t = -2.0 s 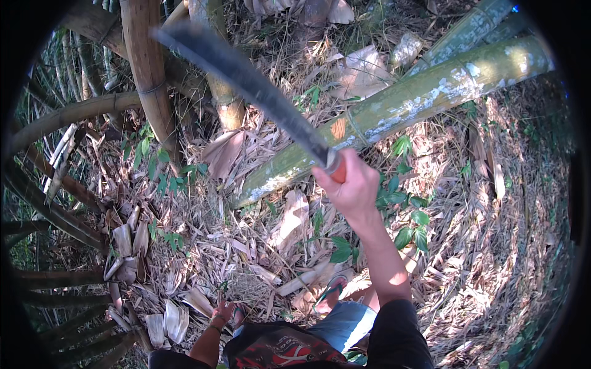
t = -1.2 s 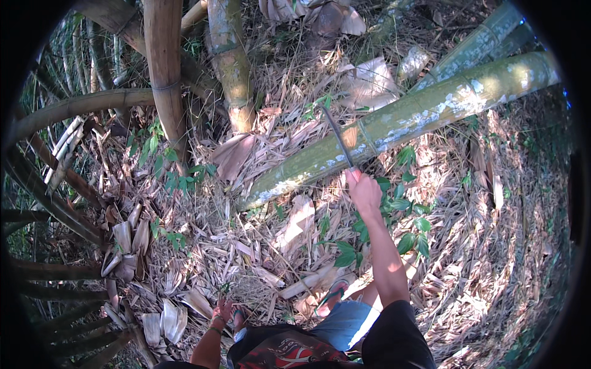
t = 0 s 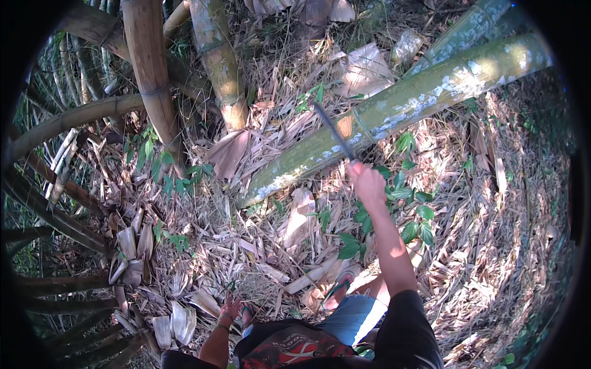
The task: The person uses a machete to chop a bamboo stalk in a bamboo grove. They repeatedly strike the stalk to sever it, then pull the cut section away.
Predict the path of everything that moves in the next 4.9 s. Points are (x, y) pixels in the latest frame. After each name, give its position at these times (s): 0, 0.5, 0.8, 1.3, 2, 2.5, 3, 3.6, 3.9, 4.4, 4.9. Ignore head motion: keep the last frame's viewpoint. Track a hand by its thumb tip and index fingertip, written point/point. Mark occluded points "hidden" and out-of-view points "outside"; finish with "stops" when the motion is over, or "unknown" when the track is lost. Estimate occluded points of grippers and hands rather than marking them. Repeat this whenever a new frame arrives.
machete with orange handle: (344, 145) (354, 150) (352, 146) (341, 146) (360, 152) (341, 158) (432, 111) (359, 150) (393, 100) (362, 147) (416, 102)
right hand: (348, 166)/(363, 175) (356, 171)/(370, 181) (354, 164)/(370, 175) (345, 169)/(362, 177) (361, 174)/(377, 182) (349, 184)/(351, 200) (421, 143)/(395, 149) (367, 160)/(361, 181) (395, 128)/(393, 151) (363, 158)/(360, 180) (393, 135)/(383, 151)

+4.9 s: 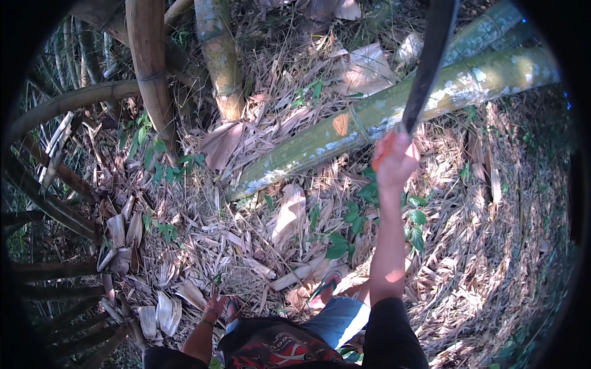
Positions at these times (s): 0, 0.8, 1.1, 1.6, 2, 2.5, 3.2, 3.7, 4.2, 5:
machete with orange handle: (417, 98) (347, 140) (348, 140) (267, 141) (298, 134) (298, 140) (336, 152) (348, 144) (328, 150) (319, 153)
left hand: (226, 296)/(218, 291) (235, 292)/(229, 286) (231, 297)/(226, 288) (227, 292)/(228, 283) (227, 289)/(218, 287) (228, 293)/(223, 286) (226, 292)/(223, 286) (226, 292)/(225, 282) (221, 291)/(217, 289) (217, 291)/(215, 285)
right hand: (391, 130)/(380, 146) (359, 151)/(356, 168) (346, 158)/(342, 170) (300, 171)/(327, 157) (314, 171)/(335, 175) (318, 177)/(341, 177) (344, 174)/(362, 176) (352, 167)/(367, 176) (335, 178)/(353, 180) (332, 177)/(349, 177)

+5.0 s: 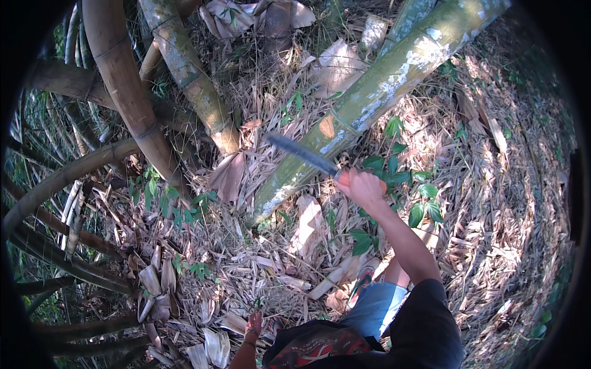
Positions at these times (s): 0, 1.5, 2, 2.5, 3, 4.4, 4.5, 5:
machete with orange handle: (321, 164) (354, 162) (435, 205) (422, 161) (350, 164) (430, 202) (360, 160) (460, 176)
left hand: (261, 315)/(258, 310) (232, 308)/(234, 306) (228, 311)/(228, 313) (220, 304)/(223, 305) (226, 302)/(226, 303) (225, 311)/(224, 313) (228, 308)/(227, 309) (221, 306)/(224, 307)
right hand: (339, 183)/(355, 178) (354, 168)/(336, 179) (424, 206)/(407, 191) (418, 172)/(404, 185) (346, 168)/(334, 183) (419, 203)/(401, 186) (359, 167)/(342, 172) (457, 185)/(436, 181)

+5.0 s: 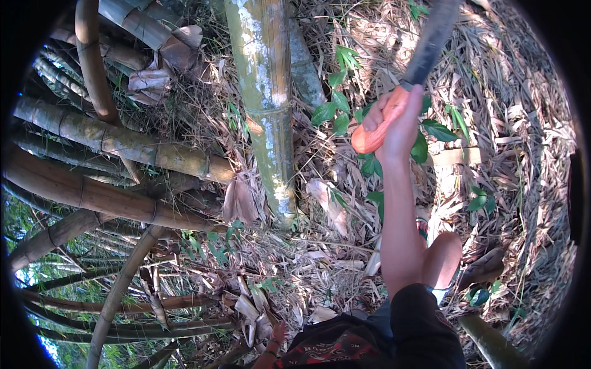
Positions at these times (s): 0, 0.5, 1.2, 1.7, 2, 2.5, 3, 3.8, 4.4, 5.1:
machete with orange handle: (416, 71) (315, 140) (316, 130) (308, 130) (332, 124) (291, 143) (436, 100) (457, 131) (374, 115) (335, 131)
right hand: (421, 88)/(386, 103) (320, 147)/(324, 169) (321, 138)/(325, 160) (308, 140)/(291, 162) (337, 134)/(341, 158) (290, 151)/(280, 173) (435, 119)/(393, 119) (454, 161)/(413, 130) (383, 125)/(369, 152) (341, 143)/(341, 168)

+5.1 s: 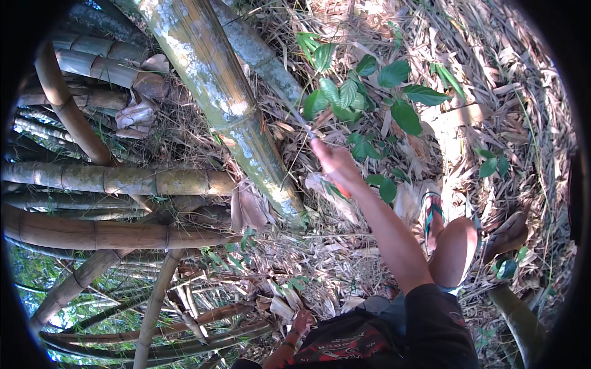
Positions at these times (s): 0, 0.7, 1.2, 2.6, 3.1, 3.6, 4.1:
machete with orange handle: (307, 129) (298, 144) (276, 152) (413, 96) (316, 120) (261, 159) (380, 54)
left hand: (308, 317)/(310, 308) (305, 311)/(302, 305) (310, 314)/(310, 310) (315, 319)/(315, 318) (312, 307)/(310, 301) (308, 318)/(309, 314) (315, 323)/(313, 316)
right hand: (316, 141)/(323, 165) (302, 151)/(317, 171) (278, 160)/(273, 180) (406, 115)/(358, 117) (326, 132)/(334, 152) (262, 168)/(255, 191) (395, 71)/(348, 94)

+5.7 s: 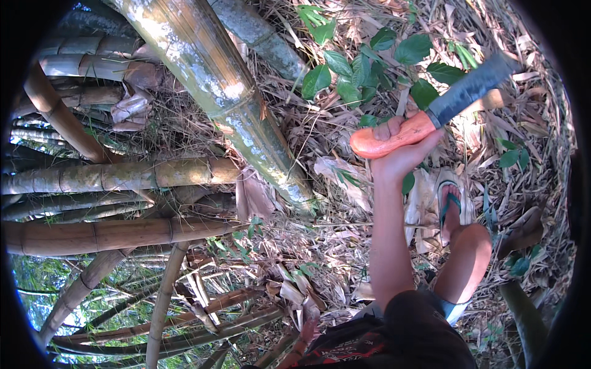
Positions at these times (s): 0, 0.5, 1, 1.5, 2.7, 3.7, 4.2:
machete with orange handle: (441, 110) (339, 107) (293, 143) (278, 149) (334, 96) (444, 31) (316, 76)
left hand: (313, 318)/(312, 313) (315, 315)/(312, 308) (315, 311)/(311, 303) (308, 319)/(307, 312) (317, 321)/(313, 317) (317, 320)/(313, 316) (313, 302)/(308, 298)
right hand: (430, 136)/(397, 123) (354, 119)/(329, 142) (309, 146)/(289, 172) (295, 149)/(274, 174) (338, 109)/(322, 131) (412, 52)/(370, 70) (328, 89)/(335, 116)

